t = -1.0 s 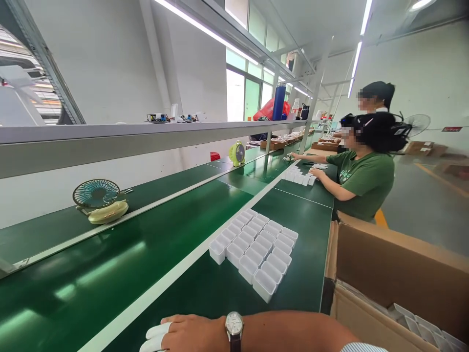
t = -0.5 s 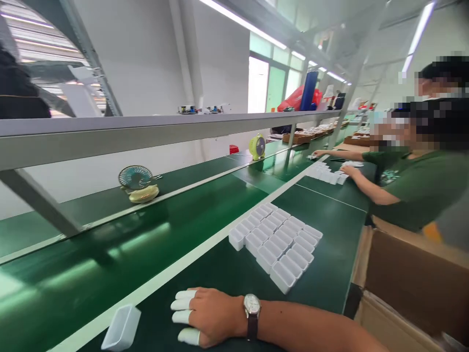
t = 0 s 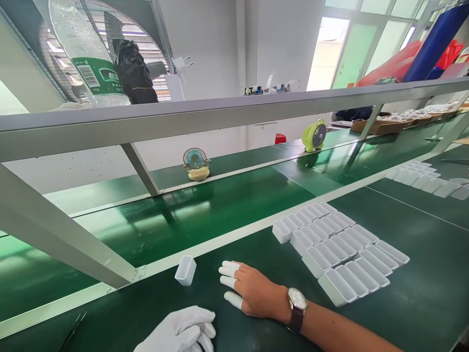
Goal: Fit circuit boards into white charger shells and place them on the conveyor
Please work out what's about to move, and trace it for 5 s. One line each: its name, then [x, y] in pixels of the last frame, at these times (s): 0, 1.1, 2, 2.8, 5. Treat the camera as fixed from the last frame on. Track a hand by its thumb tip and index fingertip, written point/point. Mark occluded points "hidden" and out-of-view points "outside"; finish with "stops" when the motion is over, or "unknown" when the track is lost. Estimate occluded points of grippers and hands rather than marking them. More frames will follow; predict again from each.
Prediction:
left hand: [199, 328]/[214, 320] [200, 328]/[214, 321] [201, 328]/[214, 321] [200, 328]/[213, 321] [201, 324]/[210, 336]

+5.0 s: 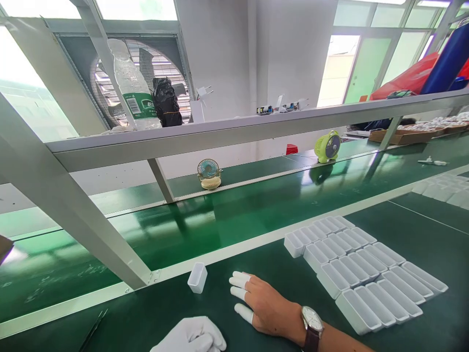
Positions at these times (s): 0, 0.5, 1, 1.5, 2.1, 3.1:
right hand: [239, 309]/[228, 291] [239, 309]/[229, 291] [238, 312]/[229, 290] [238, 311]/[230, 290] [238, 311]/[230, 291] [247, 310]/[226, 306]

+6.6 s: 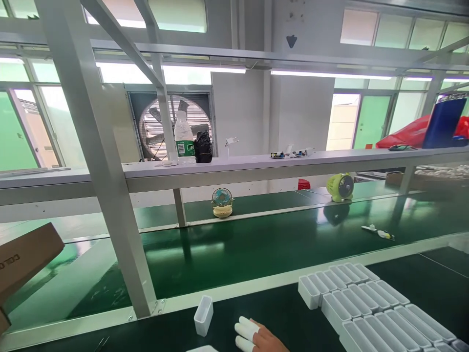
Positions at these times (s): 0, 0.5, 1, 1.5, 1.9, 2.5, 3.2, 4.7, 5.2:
circuit board with white plug cap: [379, 233] [379, 233] [379, 233] [379, 233] [379, 233] [379, 233] [379, 233] [222, 305] outside

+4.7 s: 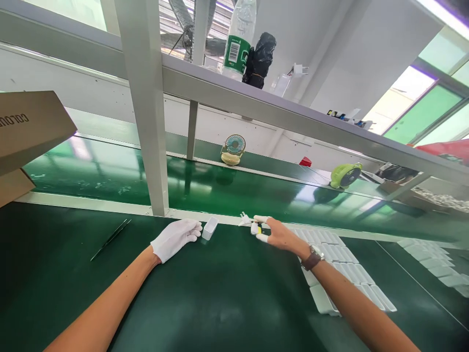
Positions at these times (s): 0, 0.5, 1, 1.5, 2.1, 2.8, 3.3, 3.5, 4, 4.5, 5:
white charger shell: [210, 229] [210, 229] [210, 229] [213, 239] [219, 253] [220, 261] stops
circuit board with white plug cap: [255, 227] [254, 264] [259, 265] [254, 254] [252, 252] [243, 258] [238, 259] stops
left hand: [198, 222]/[200, 228] [200, 224]/[199, 222] [219, 242]/[209, 215] [217, 252]/[216, 230] [221, 265]/[225, 236] [221, 271]/[231, 243] [221, 271]/[231, 244] stops
right hand: [261, 233]/[255, 218] [258, 272]/[252, 253] [260, 271]/[252, 244] [251, 256]/[244, 241] [248, 265]/[246, 245] [242, 275]/[239, 254] [242, 276]/[241, 256] [242, 275]/[240, 255] [242, 276]/[240, 256] [242, 273]/[239, 251] [242, 275]/[239, 255]

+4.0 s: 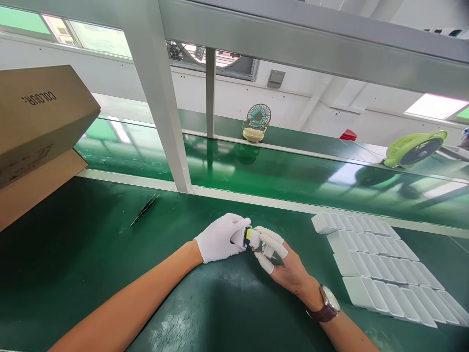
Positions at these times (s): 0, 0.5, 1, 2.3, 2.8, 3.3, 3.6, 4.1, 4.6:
white charger shell: [240, 237] [239, 237] [239, 237] [244, 239] [245, 239] [246, 242] [246, 243] [248, 232] [242, 239]
circuit board with white plug cap: [254, 240] [254, 238] [254, 239] [247, 244] [242, 230] [243, 232] [244, 231] [249, 219] [238, 246]
left hand: [239, 245]/[251, 222] [240, 248]/[248, 221] [242, 247]/[248, 224] [244, 246]/[250, 240] [246, 234]/[247, 229] [247, 237]/[245, 213] [246, 236]/[245, 214] [231, 214]/[237, 203] [243, 231]/[245, 216]
right hand: [262, 254]/[260, 235] [262, 251]/[259, 230] [262, 253]/[259, 235] [264, 251]/[260, 234] [259, 250]/[250, 236] [254, 251]/[253, 228] [250, 252]/[246, 233] [258, 243]/[252, 230] [249, 253]/[242, 236]

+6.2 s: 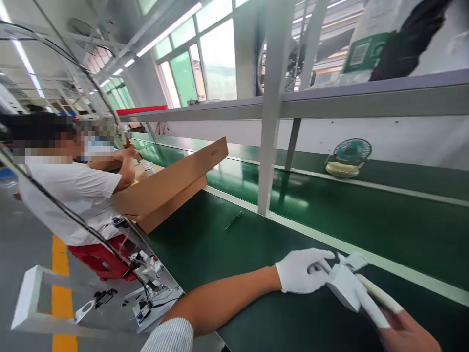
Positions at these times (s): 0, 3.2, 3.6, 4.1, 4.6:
white charger shell: [344, 286] [352, 288] [341, 265] [321, 268] hidden
circuit board with white plug cap: [352, 264] [346, 272] [333, 250] [321, 260] hidden
black tweezers: [234, 219] [421, 317] [399, 305] [390, 326] [360, 329]
left hand: [332, 282]/[335, 256] [383, 325]/[353, 274] [346, 251]/[343, 253] [317, 244]/[336, 259] unknown
right hand: [364, 301]/[359, 292] [427, 303]/[408, 288] [416, 300]/[405, 284] [400, 312]/[392, 297] [375, 321]/[368, 301]

